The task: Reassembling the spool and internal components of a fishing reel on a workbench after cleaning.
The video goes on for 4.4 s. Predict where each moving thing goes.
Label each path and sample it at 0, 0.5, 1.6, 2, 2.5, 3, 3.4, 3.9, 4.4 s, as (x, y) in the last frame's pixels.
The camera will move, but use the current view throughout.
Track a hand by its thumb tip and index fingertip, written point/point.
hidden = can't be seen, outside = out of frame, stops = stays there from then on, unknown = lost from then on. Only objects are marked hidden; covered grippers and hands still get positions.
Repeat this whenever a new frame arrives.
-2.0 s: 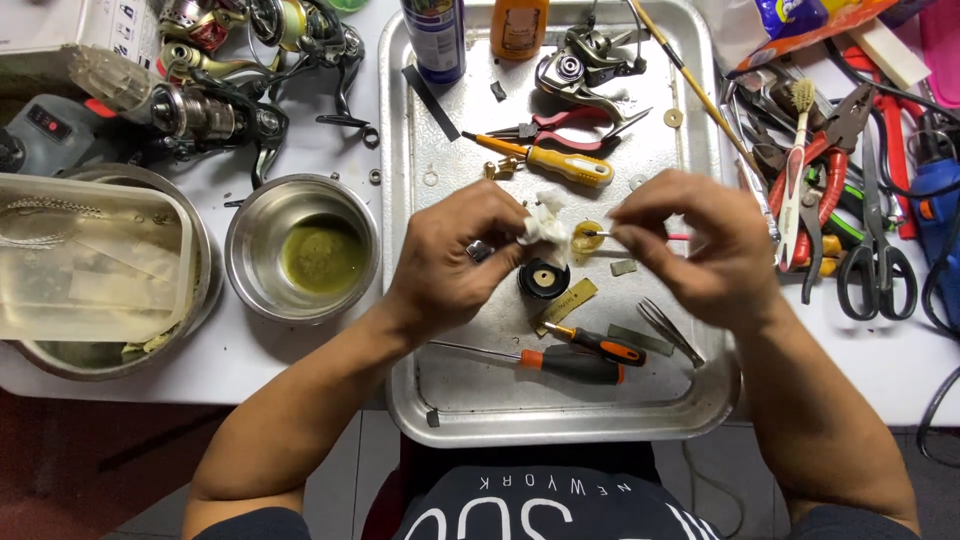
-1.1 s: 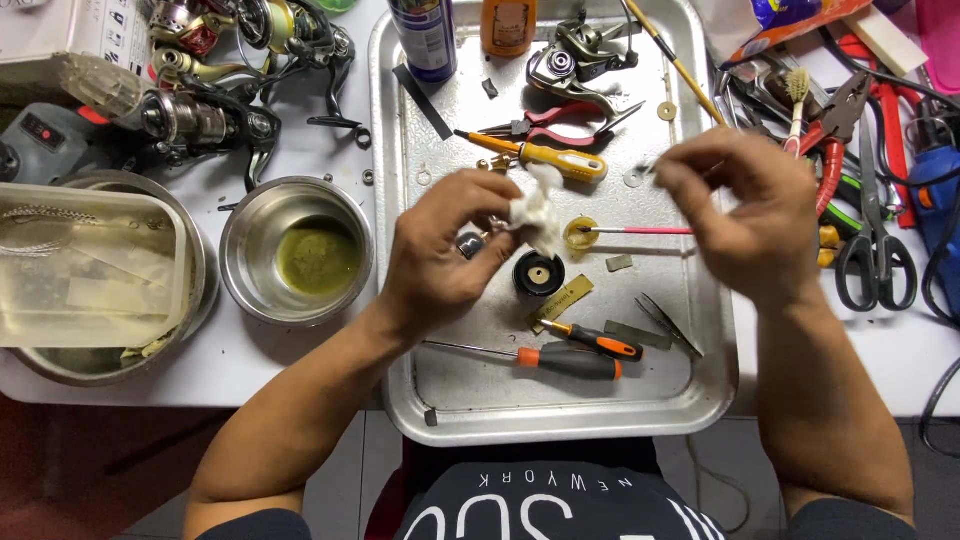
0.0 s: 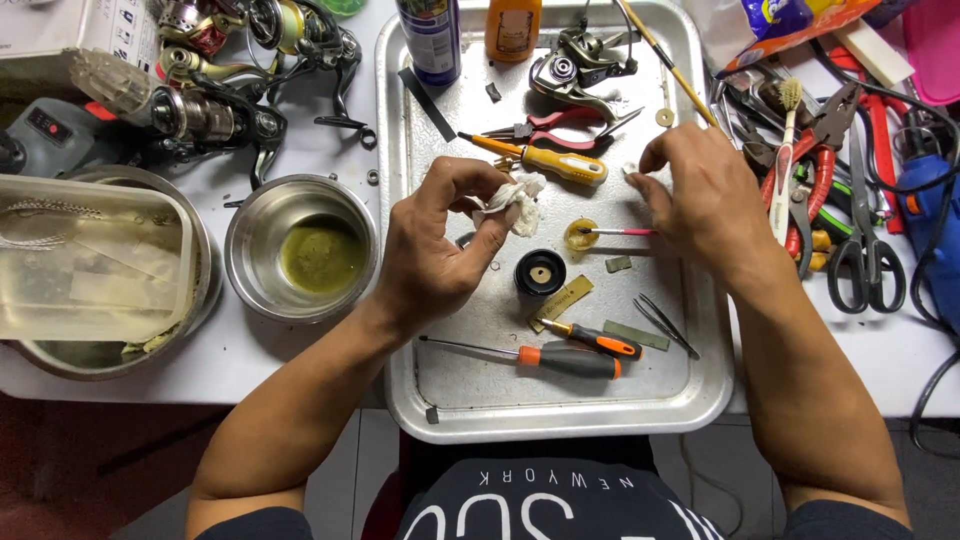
crumpled white tissue: (513, 206) (518, 210) (498, 207) (494, 228) hidden hidden hidden (506, 277) (506, 278)
silver metal washer: (630, 174) (632, 157) (661, 150) (560, 242) hidden hidden hidden (532, 272) hidden
left hand: (512, 210)/(499, 183) (519, 216)/(506, 190) (499, 203)/(502, 179) (493, 237)/(522, 227) (525, 298)/(526, 249) (524, 293)/(516, 254) (524, 291)/(509, 260) (530, 299)/(518, 250) (537, 296)/(536, 245)
right hand: (639, 184)/(651, 171) (633, 163)/(649, 136) (660, 154)/(670, 142) (576, 243)/(570, 239) (548, 271)/(551, 265) (559, 263)/(552, 260) (554, 263)/(549, 263) (571, 257)/(560, 246) (564, 285)/(541, 272)

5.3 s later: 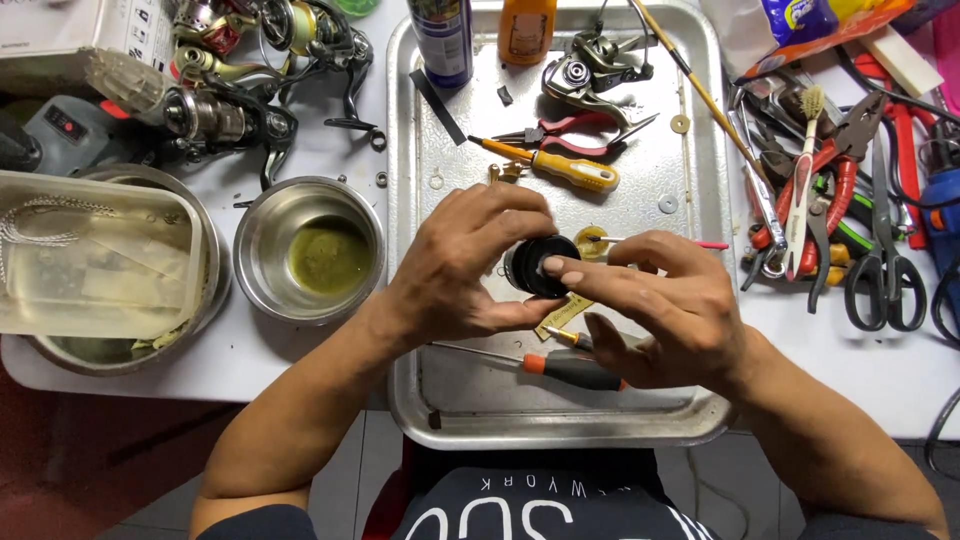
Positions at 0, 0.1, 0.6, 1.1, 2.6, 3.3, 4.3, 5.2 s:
black reel spool: (542, 266) (538, 263) (531, 256) (514, 258) (504, 264) (517, 275) (538, 262) (553, 286)
silver metal washer: hidden hidden hidden hidden hidden hidden (546, 264) (553, 286)
left hand: (567, 300)/(561, 232) (561, 296)/(555, 230) (561, 276)/(554, 216) (545, 291)/(546, 214) (541, 300)/(550, 276) (556, 292)/(539, 225) (555, 312)/(568, 218) (554, 335)/(573, 246)
right hand: (587, 311)/(559, 280) (597, 320)/(577, 277) (592, 315)/(574, 262) (586, 305)/(558, 259) (593, 326)/(552, 280) (618, 311)/(572, 260) (634, 314)/(628, 268) (604, 285)/(605, 247)

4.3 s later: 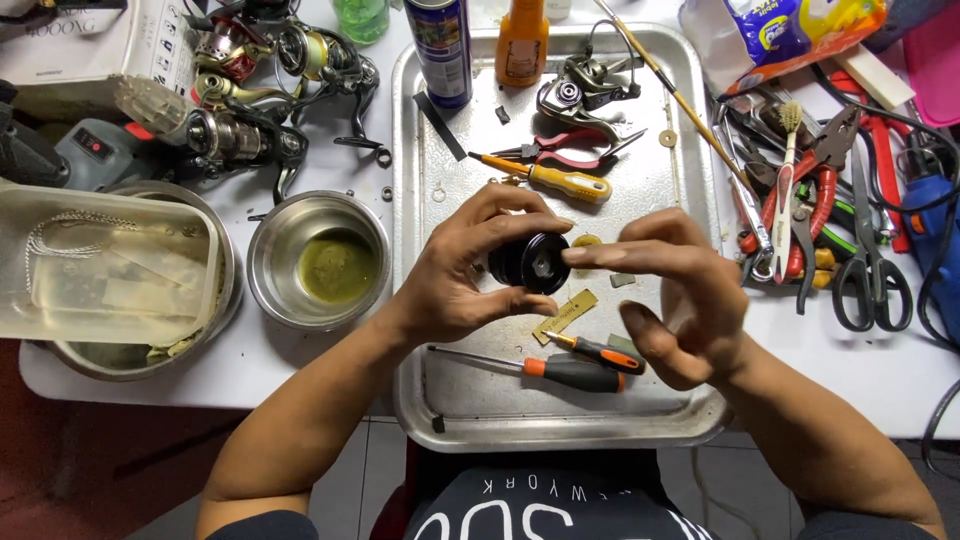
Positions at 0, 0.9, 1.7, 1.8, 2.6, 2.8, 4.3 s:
black reel spool: (534, 261) (548, 284) (555, 289) (554, 288) (556, 291) (557, 290) (520, 237)
crumpled white tissue: hidden (500, 281) (505, 281) (505, 281) (505, 285) (506, 284) (485, 259)
silver metal washer: (543, 266) (550, 287) (556, 292) (557, 291) (559, 294) (559, 293) (603, 317)
left hand: (552, 311)/(562, 222) (551, 333)/(567, 249) (559, 339)/(579, 248) (559, 337)/(580, 250) (564, 335)/(582, 257) (565, 335)/(582, 257) (533, 275)/(536, 196)
right hand: (625, 309)/(618, 266) (597, 284)/(597, 248) (589, 285)/(582, 247) (591, 285)/(580, 248) (589, 283)/(580, 250) (591, 283)/(578, 251) (566, 290)/(541, 265)

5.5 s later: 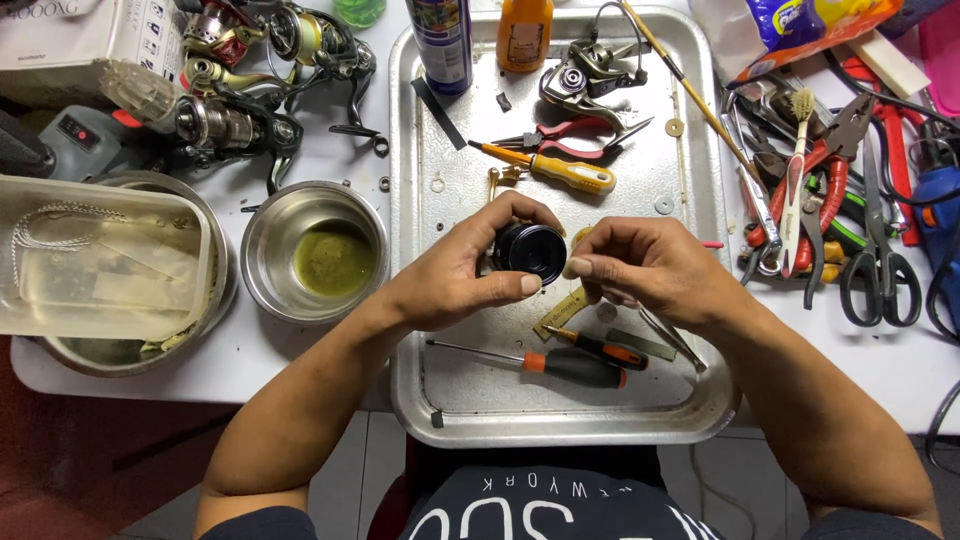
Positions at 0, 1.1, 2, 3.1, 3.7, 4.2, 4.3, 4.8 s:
black reel spool: (530, 252) (538, 293) (549, 278) (546, 267) (548, 275) (549, 275) (547, 274) (536, 268)
tan drag washer: hidden (583, 251) (559, 279) (567, 272) (560, 281) (557, 282) (556, 282) hidden
left hand: (530, 278)/(550, 222) (536, 324)/(588, 268) (550, 310)/(581, 254) (555, 293)/(575, 241) (562, 305)/(584, 251) (562, 306)/(585, 255) (560, 305)/(583, 254) (582, 304)/(559, 252)
right hand: (574, 267)/(573, 271) (596, 247)/(584, 238) (573, 290)/(578, 288) (584, 275)/(582, 275) (577, 280)/(567, 283) (577, 287)/(559, 292) (589, 281)/(571, 277) (679, 204)/(608, 180)

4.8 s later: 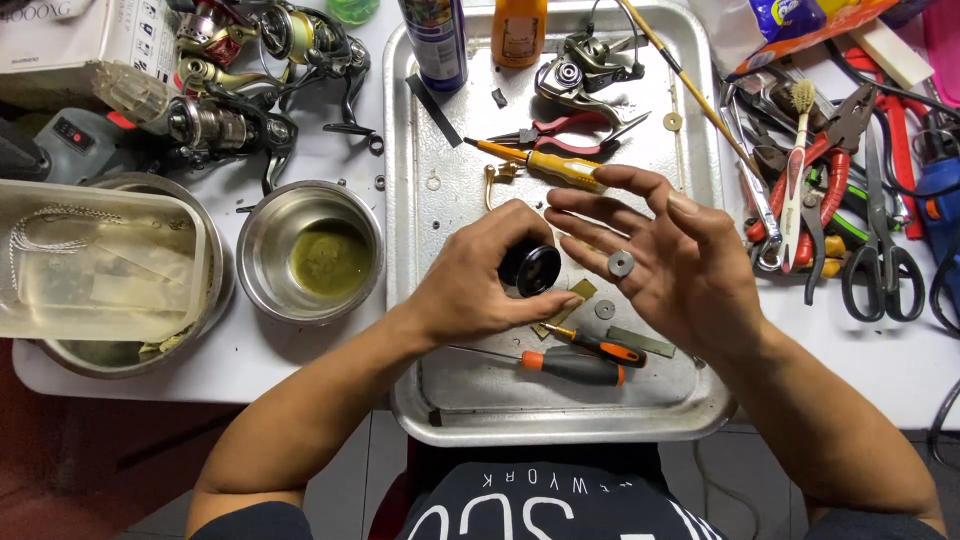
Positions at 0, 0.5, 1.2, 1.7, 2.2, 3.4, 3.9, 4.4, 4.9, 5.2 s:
black reel spool: (530, 267) (544, 278) (516, 265) (548, 259) (551, 267) (512, 251) (538, 249) (549, 262) (547, 250) (529, 228)
tan drag washer: hidden hidden hidden hidden hidden hidden hidden hidden (563, 271) (660, 273)
silver metal washer: (619, 264) (592, 263) (558, 262) (556, 263) hidden (512, 249) hidden hidden hidden hidden
left hand: (576, 303)/(553, 251) (576, 297)/(585, 270) (562, 272)/(555, 261) (568, 293)/(578, 228) (562, 303)/(576, 242) (509, 266)/(536, 232) (544, 282)/(557, 225) (552, 301)/(567, 227) (560, 286)/(562, 210) (528, 252)/(537, 190)
right hand: (670, 202)/(600, 178) (686, 233)/(562, 175) (573, 267)/(578, 265) (570, 267)/(571, 270) (566, 274)/(602, 273) (591, 268)/(602, 262) (599, 245)/(568, 269) (586, 236)/(581, 280) (577, 285)/(576, 264) (661, 260)/(660, 257)

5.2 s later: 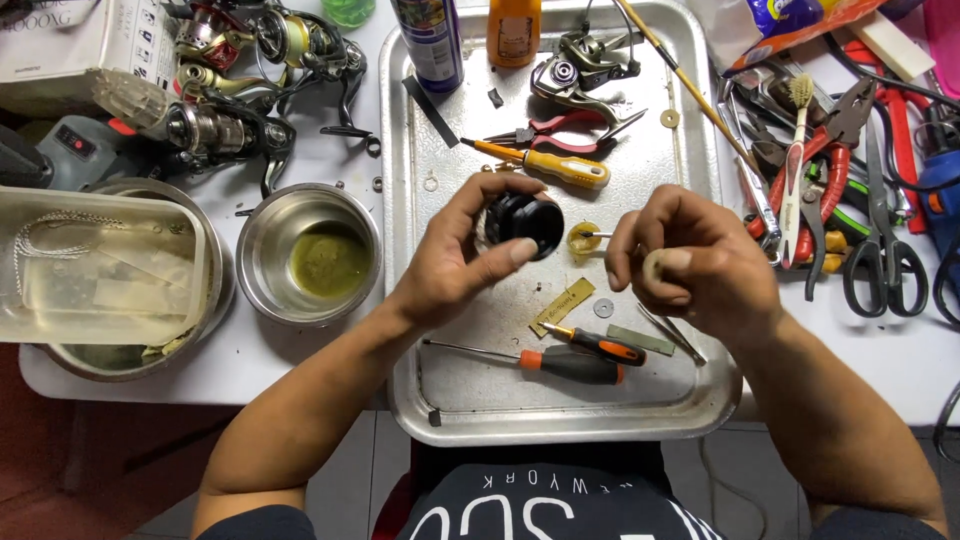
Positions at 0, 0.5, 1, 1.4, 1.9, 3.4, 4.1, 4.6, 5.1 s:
black reel spool: (523, 225) (520, 219) (534, 230) (557, 256) (554, 258) (548, 259) (552, 274) (555, 289) (554, 292)
crumpled white tissue: (500, 259) (512, 259) (519, 270) (510, 257) (520, 295) (523, 297) (526, 308) (528, 318) (525, 320)
silver metal washer: (603, 307) (603, 306) (586, 281) (569, 256) hidden (548, 261) (552, 276) (557, 291) (556, 295)
tan drag washer: (655, 268) hidden hidden hidden hidden (642, 225) (629, 221) (619, 227) (619, 228)
silver metal washer: hidden hidden hidden hidden hidden (633, 246) (604, 245) (600, 248) (595, 250)
left hand: (523, 249)/(532, 187) (514, 231)/(528, 179) (525, 240)/(543, 201) (554, 274)/(563, 224) (550, 270)/(563, 226) (535, 266)/(562, 229) (542, 278)/(580, 251) (555, 296)/(594, 261) (548, 295)/(596, 254)
right hand: (656, 256)/(656, 252) (630, 309)/(616, 275) (599, 281)/(607, 267) (589, 260)/(585, 274) (596, 277)/(568, 270) (647, 230)/(611, 187) (625, 223)/(602, 180) (617, 229)/(593, 184) (626, 230)/(596, 161)

